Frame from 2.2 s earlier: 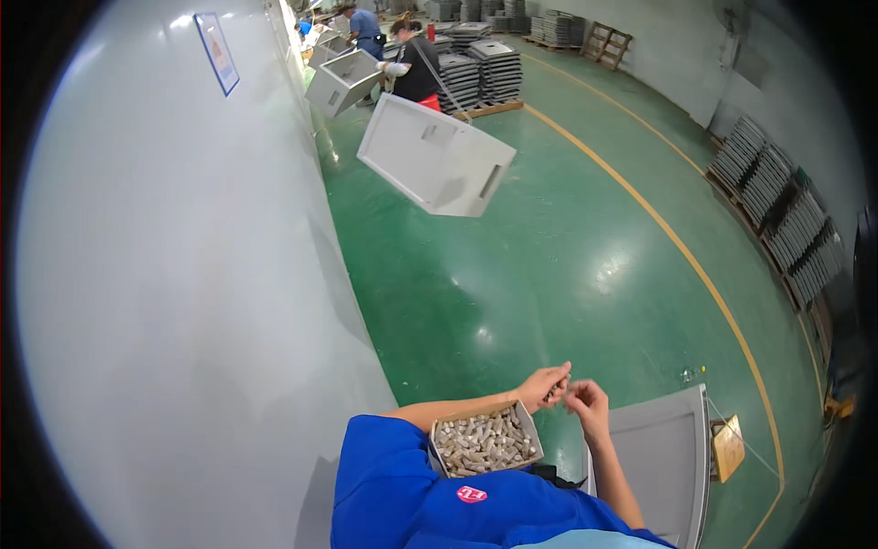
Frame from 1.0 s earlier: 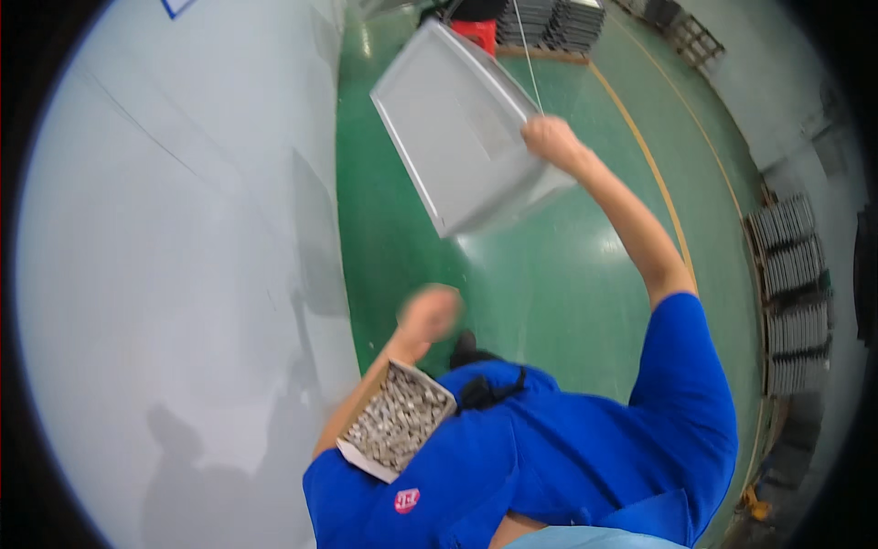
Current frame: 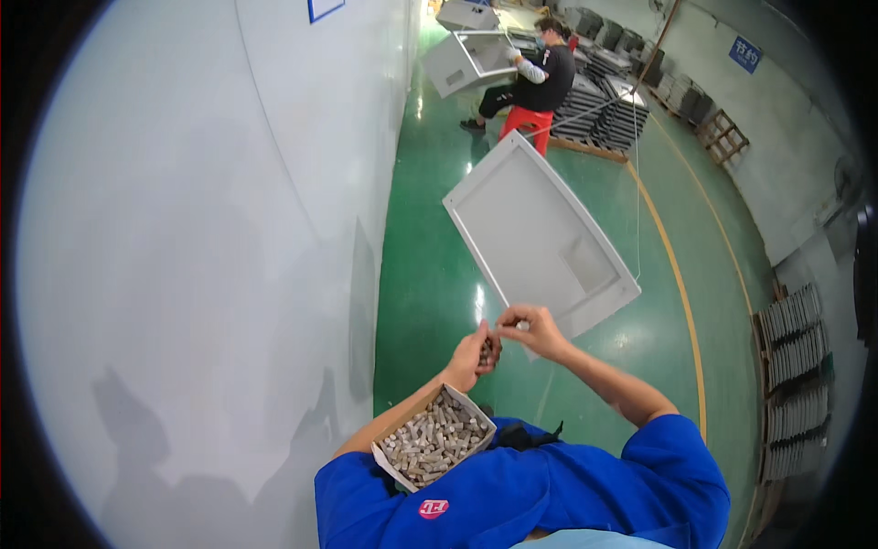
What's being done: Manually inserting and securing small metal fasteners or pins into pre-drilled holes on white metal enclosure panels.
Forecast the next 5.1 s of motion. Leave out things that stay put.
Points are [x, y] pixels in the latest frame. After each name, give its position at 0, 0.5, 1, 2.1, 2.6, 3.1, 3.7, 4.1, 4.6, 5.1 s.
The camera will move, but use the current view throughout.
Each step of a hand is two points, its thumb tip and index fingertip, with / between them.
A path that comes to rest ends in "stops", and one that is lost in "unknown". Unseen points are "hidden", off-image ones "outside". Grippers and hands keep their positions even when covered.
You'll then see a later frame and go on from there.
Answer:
cardboard box of small pins: [434, 439] [416, 450] [416, 445] [431, 451] [439, 464] [430, 456] [426, 452] [422, 455] [418, 443] [400, 436]
handful of small pins: [487, 351] [481, 350] [475, 349] [466, 352] [455, 349] [444, 347] [453, 350] [458, 351] [465, 352] [467, 378]
white metal enclosure: [542, 240] [553, 274] [557, 272] [551, 282] [566, 300] [552, 286] [567, 310] [570, 315] [581, 322] [628, 520]
left hand: [482, 323]/[491, 348] [488, 347]/[497, 347] [485, 336]/[493, 338] [467, 331]/[478, 338] [455, 345]/[463, 345] [440, 333]/[446, 324] [450, 334]/[461, 328] [457, 343]/[464, 333] [471, 336]/[479, 335] [481, 364]/[491, 363]
right hand: [502, 332]/[504, 325] [567, 335]/[565, 335] [568, 361]/[570, 362] [477, 270]/[475, 267] [467, 268]/[467, 269] [448, 328]/[445, 327] [570, 200]/[570, 197] [577, 218]/[575, 215] [560, 252]/[563, 239] [533, 331]/[539, 331]

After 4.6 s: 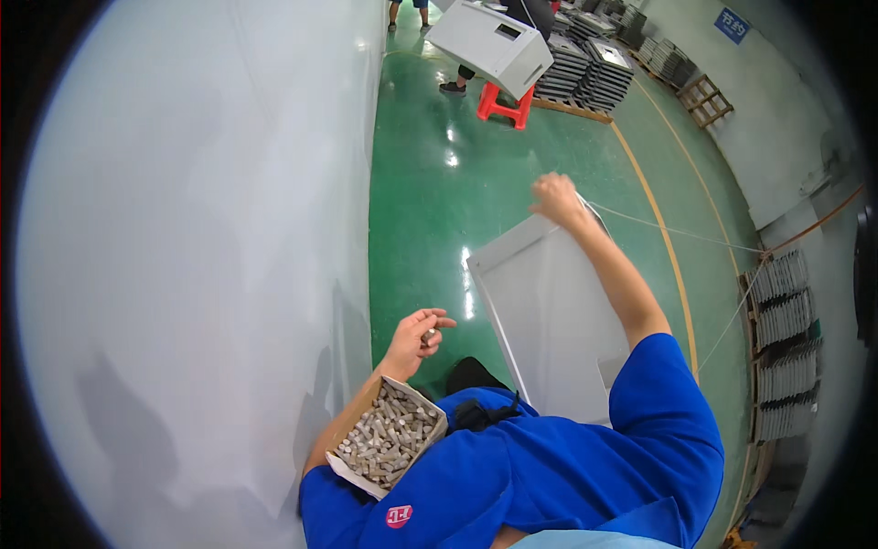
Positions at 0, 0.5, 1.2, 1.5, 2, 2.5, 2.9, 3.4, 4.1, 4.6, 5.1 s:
cardboard box of small pins: [386, 436] [367, 431] [380, 409] [381, 417] [379, 431] [384, 441] [385, 436] [388, 444] [401, 459] [396, 451] [395, 448]
handful of small pins: [429, 334] [433, 362] [467, 371] [469, 370] [443, 327] [423, 329] [429, 336] [414, 321] [407, 333] stops
white metal enclosure: [556, 316] outside outside outside hidden hidden hidden hidden hidden hidden hidden
white metal enclosure: [490, 48] [490, 48] [490, 48] [490, 48] [490, 48] [494, 192] [508, 211] [484, 240] [486, 246] [475, 258] [475, 258]
left hand: [434, 317]/[444, 313] [447, 347]/[459, 343] [484, 356]/[493, 362] [484, 344]/[494, 361] [447, 316]/[458, 311] [429, 312]/[439, 305] [438, 309]/[448, 314] [401, 301]/[420, 316] [399, 322]/[404, 313] stops
right hand: [536, 212]/[539, 197] [506, 301]/[514, 300] [479, 374]/[483, 366] [479, 362]/[483, 359] [478, 266]/[481, 259] [514, 204]/[510, 207] [534, 260]/[529, 245] [412, 306]/[405, 294] [458, 342]/[460, 342] [419, 338]/[418, 325] [416, 341]/[404, 335]

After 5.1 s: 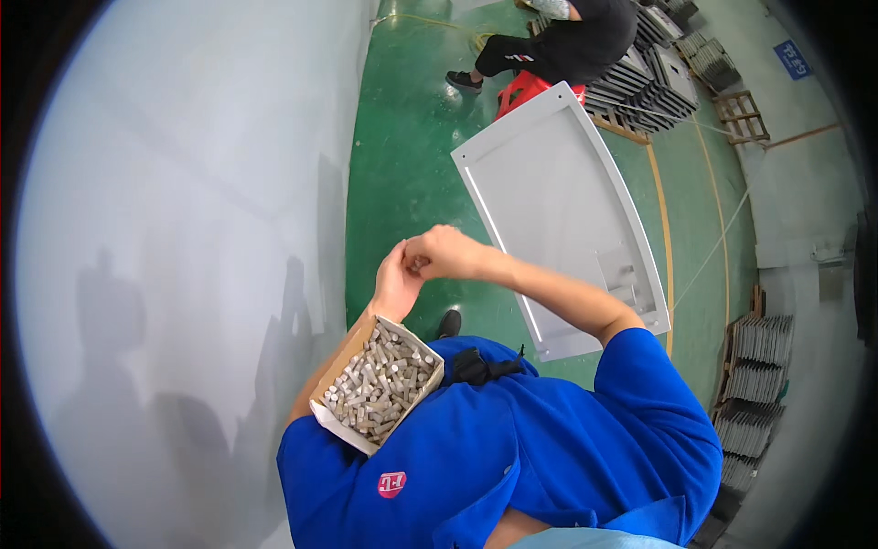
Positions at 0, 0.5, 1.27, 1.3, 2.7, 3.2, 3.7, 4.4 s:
cardboard box of small pins: [376, 383] [385, 389] [384, 389] [383, 389] [362, 372] [359, 356] [372, 353] [371, 354]
handful of small pins: [415, 258] [416, 257] [409, 266] [410, 264] [448, 279] hidden hidden hidden
white metal enclosure: [560, 220] [540, 234] [542, 224] [544, 224] [589, 314] [556, 336] [535, 341] [542, 337]
left hand: [403, 242]/[422, 242] [414, 252]/[423, 243] [404, 259]/[412, 256] [404, 258]/[412, 255] [456, 251]/[470, 278] [474, 283]/[482, 296] [477, 301]/[486, 307] [498, 376]/[504, 389]
right hand: [424, 272]/[412, 263] [446, 191]/[441, 186] [416, 207]/[417, 205] [417, 208]/[418, 206] [518, 222]/[520, 214] [593, 229]/[597, 231] [592, 251]/[595, 245] [522, 391]/[534, 385]

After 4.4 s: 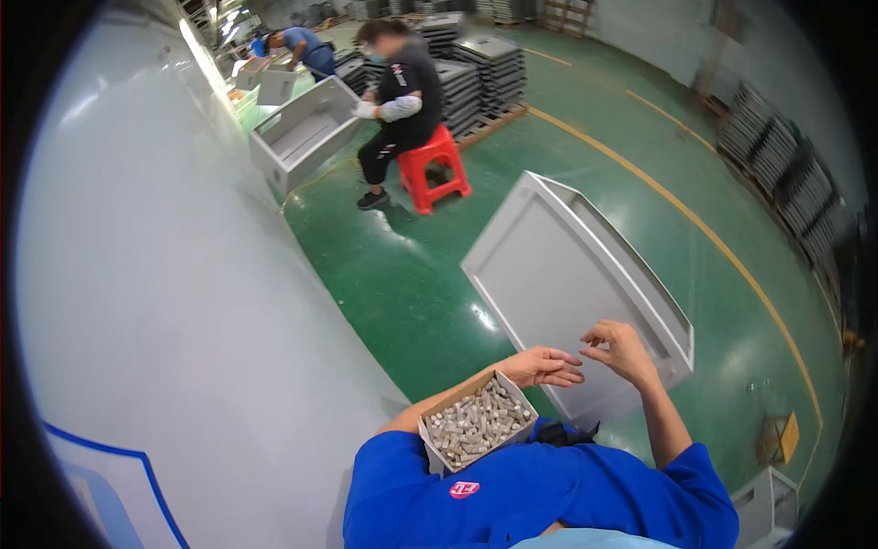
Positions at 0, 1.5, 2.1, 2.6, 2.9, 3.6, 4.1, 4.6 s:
cardboard box of small pins: [477, 423] [472, 412] [473, 407] [461, 409] [453, 404] [455, 387] [437, 382] [393, 344]
left hand: [563, 360]/[577, 364] [559, 383]/[563, 399] [561, 379]/[559, 399] [550, 361]/[557, 376] [557, 357]/[556, 379] [548, 335]/[550, 348] [528, 326]/[530, 339] [467, 280]/[474, 293]
right hand: [584, 352]/[588, 341] [565, 386]/[566, 379] [567, 387]/[571, 379] [489, 405]/[486, 397] [455, 426]/[454, 394] [448, 401]/[450, 383] [422, 368]/[430, 359] [372, 270]/[377, 285]

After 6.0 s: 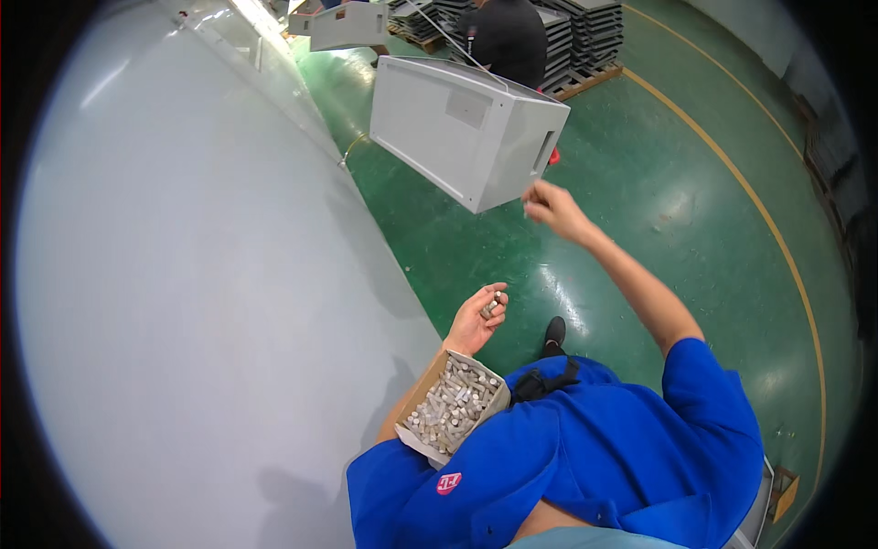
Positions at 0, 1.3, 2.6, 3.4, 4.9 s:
cardboard box of small pins: [451, 406] [438, 427] [463, 431] [464, 429] [468, 435]
handful of small pins: [491, 303] [466, 325] [473, 324] hidden [480, 341]
white metal enclosure: [466, 132] [509, 214] [560, 206] [574, 206] [569, 236]
left hand: [490, 292]/[501, 287] [470, 303]/[478, 301] [469, 310]/[478, 302] [481, 314]/[491, 304] [478, 320]/[487, 309]
right hand: [528, 209]/[526, 203] [533, 265]/[536, 255] [532, 285]/[534, 286] [569, 318]/[565, 307] [504, 121]/[505, 124]

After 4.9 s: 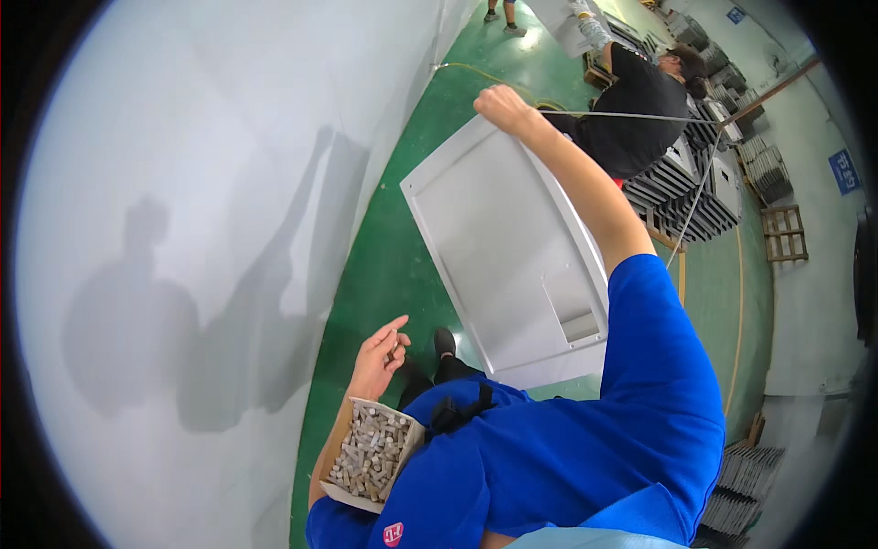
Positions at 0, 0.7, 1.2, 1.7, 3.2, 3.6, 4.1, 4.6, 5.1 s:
cardboard box of small pins: [370, 454] [367, 451] [375, 460] [382, 461] [421, 423] [382, 374] [494, 315] [533, 287] [569, 291]
handful of small pins: [391, 354] [372, 335] [375, 350] [376, 353] hidden hidden hidden hidden hidden
white metal enclosure: [508, 254] [517, 250] [517, 250] [497, 250] [406, 52] stops
left hand: [394, 332]/[404, 318] [360, 317]/[376, 326] [363, 327]/[379, 330] [364, 331]/[381, 334] [312, 341]/[314, 324] [313, 237]/[331, 221] [482, 188]/[507, 188] [539, 172]/[559, 181] [530, 154]/[552, 156]
right hand: [490, 108]/[489, 111] [380, 318]/[376, 306] [392, 211]/[389, 208] [401, 181]/[402, 180] [324, 330]/[322, 328] [336, 246]/[337, 243] [514, 211]/[512, 207] [566, 203]/[562, 197] [569, 179]/[559, 172]

